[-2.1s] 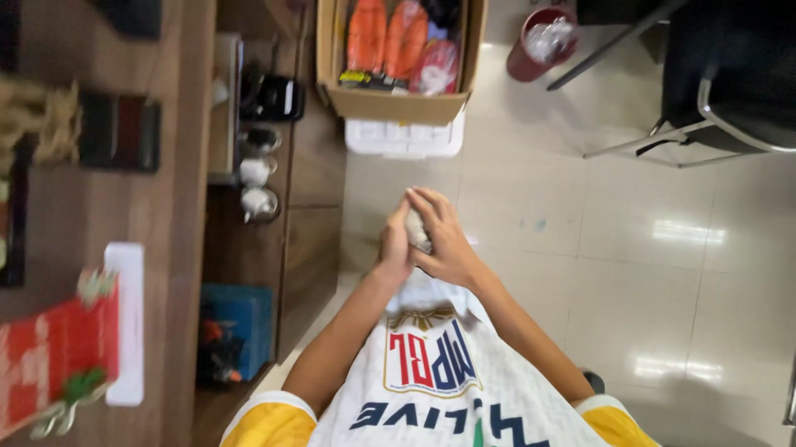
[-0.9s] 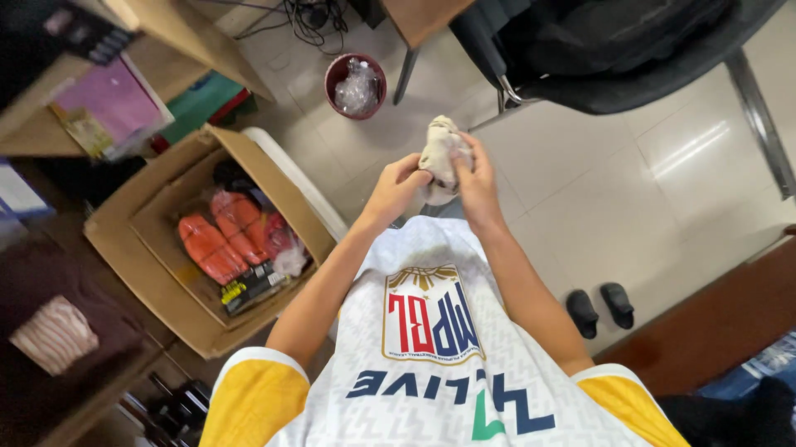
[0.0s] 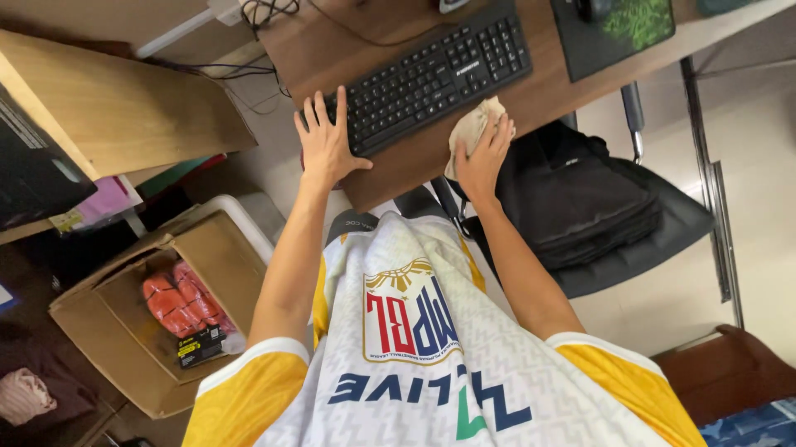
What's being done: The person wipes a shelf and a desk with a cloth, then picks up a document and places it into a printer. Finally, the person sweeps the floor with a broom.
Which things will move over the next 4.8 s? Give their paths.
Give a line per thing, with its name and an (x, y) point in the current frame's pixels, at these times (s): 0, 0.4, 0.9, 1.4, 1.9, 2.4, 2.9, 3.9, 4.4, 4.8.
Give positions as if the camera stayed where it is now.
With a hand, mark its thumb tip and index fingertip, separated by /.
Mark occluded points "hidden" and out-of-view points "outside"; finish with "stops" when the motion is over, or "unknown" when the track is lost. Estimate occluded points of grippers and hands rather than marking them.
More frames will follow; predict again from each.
beige cloth: (473, 130) (459, 119) (522, 95) (342, 184) (397, 102) (478, 114) (337, 186) (430, 150) (432, 161) (432, 161)
black keyboard: (432, 78) (435, 64) (429, 46) (426, 42) (429, 43) (417, 49) (414, 70) (426, 87) (394, 107) (394, 107)
left hand: (370, 169)/(336, 90) (360, 152)/(318, 78) (337, 115)/(311, 57) (335, 110)/(309, 51) (335, 109)/(309, 51) (337, 111)/(311, 52) (344, 131)/(313, 67) (361, 156)/(327, 88) (316, 221)/(278, 205) (305, 257)/(299, 242)
right hand: (460, 143)/(494, 113) (446, 147)/(459, 110) (512, 100)/(531, 68) (347, 193)/(328, 186) (394, 117)/(398, 84) (472, 121)/(485, 95) (345, 211)/(330, 188) (414, 170)/(437, 141) (330, 245)/(316, 232) (318, 240)/(316, 222)

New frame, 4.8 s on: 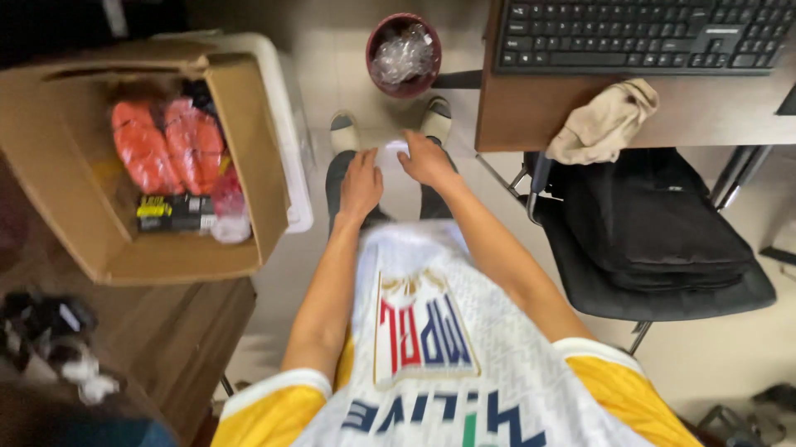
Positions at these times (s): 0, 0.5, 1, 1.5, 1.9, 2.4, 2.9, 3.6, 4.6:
red waste bin: (403, 56) (403, 56) (413, 62) (405, 56) (381, 55) stops
crumpled clear plastic wrap: (403, 56) (403, 56) (409, 53) (396, 53) (380, 55) stops
black office chair: (653, 242) (653, 242) (653, 242) (653, 242) (653, 242) (653, 242) (653, 242) (653, 242) (658, 225)
left hand: (373, 171)/(372, 150) (376, 102)/(376, 76) (396, 82)/(392, 66) (402, 83)/(395, 64) (382, 94)/(378, 73) (382, 172)/(387, 155) (476, 281)/(478, 266) (618, 325)/(619, 306) (660, 334)/(692, 311)
right hand: (397, 157)/(400, 134) (388, 82)/(400, 56) (391, 71)/(398, 55) (396, 74)/(406, 45) (385, 81)/(394, 52) (388, 168)/(393, 148) (487, 285)/(486, 271) (642, 327)/(645, 312) (740, 313)/(794, 316)

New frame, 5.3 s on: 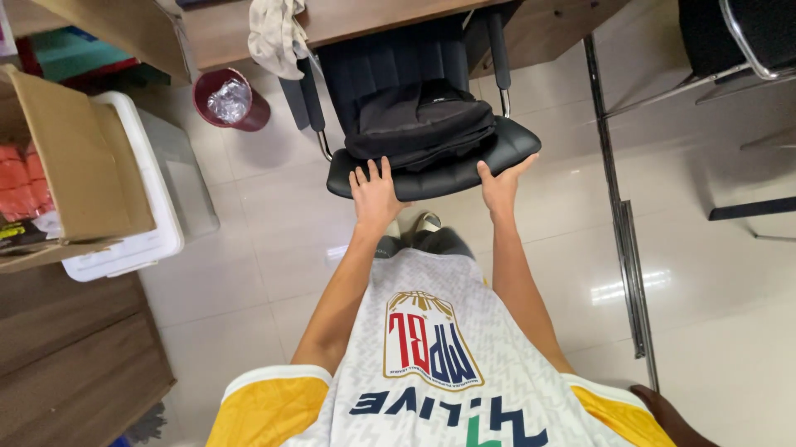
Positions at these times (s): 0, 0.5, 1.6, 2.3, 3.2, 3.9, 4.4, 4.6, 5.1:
black office chair: (423, 130) (425, 126) (408, 138) stops
left hand: (411, 203)/(383, 154) (441, 199)/(402, 149) (474, 20)/(462, 11) outside outside outside outside outside outside
right hand: (480, 162)/(538, 153) (519, 156)/(550, 147) (484, 8)/(475, 5) outside outside outside outside outside outside

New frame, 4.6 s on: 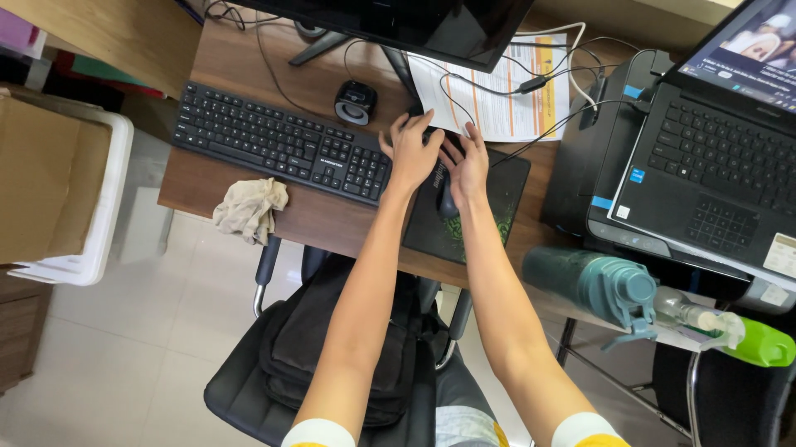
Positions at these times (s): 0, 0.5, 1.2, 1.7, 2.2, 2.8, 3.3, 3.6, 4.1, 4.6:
white and orange printed document: (491, 91) (475, 90) (471, 93) (457, 91) (437, 94) (396, 112) (364, 132) (361, 153) (337, 238) (276, 408)
left hand: (441, 133)/(434, 114) (428, 130)/(414, 106) (424, 143)/(411, 121) (419, 148)/(406, 128) (401, 147)/(391, 130) (355, 163)/(350, 151) (319, 199)/(321, 183) (320, 234)/(319, 217) (325, 311)/(281, 298) (269, 405)/(278, 379)
right hand: (467, 138)/(466, 121) (468, 140)/(479, 126) (464, 141)/(478, 130) (466, 141)/(481, 129) (469, 139)/(482, 129) (469, 138)/(478, 127) (447, 142)/(447, 129) (433, 155)/(441, 136) (348, 242)/(347, 219) (346, 434)/(363, 404)

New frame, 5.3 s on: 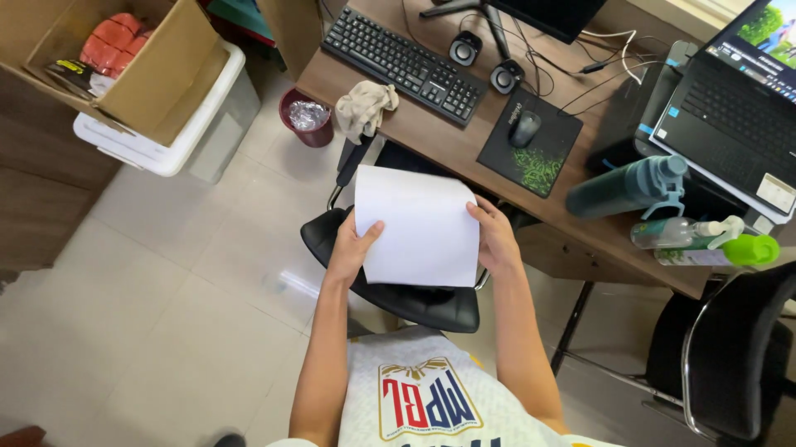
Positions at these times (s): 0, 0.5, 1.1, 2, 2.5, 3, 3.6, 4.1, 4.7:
white and orange printed document: (418, 228) (307, 195) (212, 163) (138, 102) (193, 139) (256, 80) (306, 10) (320, 13) outside
left hand: (384, 221)/(383, 205) (269, 188)/(269, 171) (163, 161)/(170, 153) (101, 115)/(107, 108) (176, 116)/(180, 117) (211, 43)/(217, 54) outside outside outside
right hand: (470, 204)/(469, 193) (342, 187)/(345, 181) (244, 158)/(249, 159) (154, 146)/(162, 144) (215, 156)/(216, 153) (276, 94)/(277, 93) (308, 29)/(320, 28) (323, 34)/(333, 37) (311, 19)/(319, 21)

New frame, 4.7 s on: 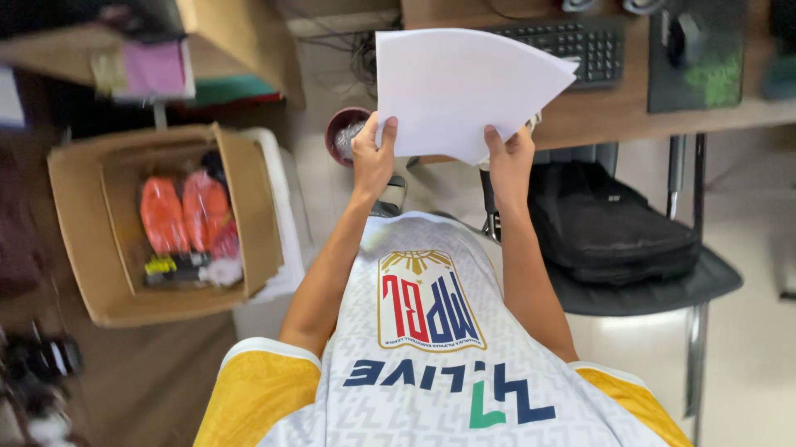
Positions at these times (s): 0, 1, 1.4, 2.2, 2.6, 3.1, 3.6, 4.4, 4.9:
white and orange printed document: (460, 93) (293, 277) (214, 328) (100, 303) (115, 273) (119, 280) (211, 233) (273, 157) outside
left hand: (394, 118)/(395, 111) (272, 310)/(264, 302) (205, 355)/(191, 344) (147, 340)/(143, 309) (143, 298)/(159, 273) (87, 314)/(119, 284) (175, 251)/(173, 237) (219, 160)/(217, 144) (8, 22)/outside
right hand: (489, 126)/(492, 119) (336, 276)/(329, 266) (244, 331)/(236, 320) (151, 356)/(130, 348) (147, 353)/(116, 322) (162, 256)/(170, 227) (246, 225)/(246, 216) (315, 129)/(315, 110) outside

